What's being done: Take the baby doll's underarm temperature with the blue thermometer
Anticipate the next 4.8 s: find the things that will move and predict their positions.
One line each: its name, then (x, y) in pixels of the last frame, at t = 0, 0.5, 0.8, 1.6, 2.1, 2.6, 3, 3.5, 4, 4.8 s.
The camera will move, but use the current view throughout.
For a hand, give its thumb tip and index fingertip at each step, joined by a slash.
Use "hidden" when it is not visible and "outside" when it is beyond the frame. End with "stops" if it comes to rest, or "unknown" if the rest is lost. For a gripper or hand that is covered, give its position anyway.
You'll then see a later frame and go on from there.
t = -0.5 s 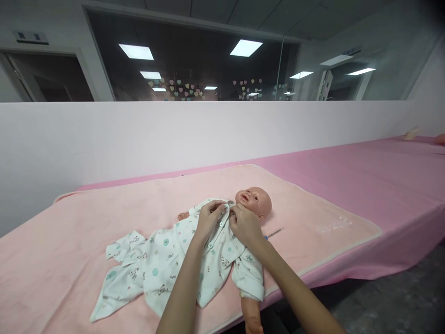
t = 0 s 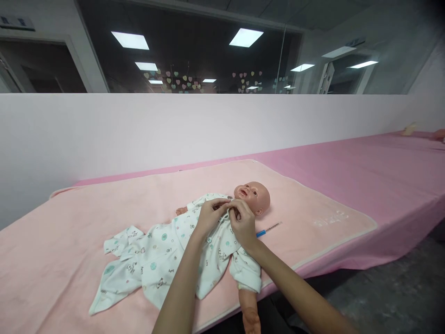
left hand: (230, 204)/(233, 201) (233, 207)/(233, 203) (230, 208)/(234, 204) (228, 209)/(231, 210) (227, 214)/(232, 204) (214, 218)/(218, 214) (213, 221)/(218, 215) (221, 227)/(221, 231) (207, 225)/(205, 226) (216, 226)/(220, 219)
right hand: (234, 209)/(226, 207) (235, 209)/(232, 201) (234, 208)/(234, 201) (236, 207)/(234, 206) (234, 211)/(230, 207) (234, 211)/(230, 207) (226, 221)/(220, 219) (229, 221)/(223, 221) (225, 219)/(219, 219) (224, 218)/(219, 219)

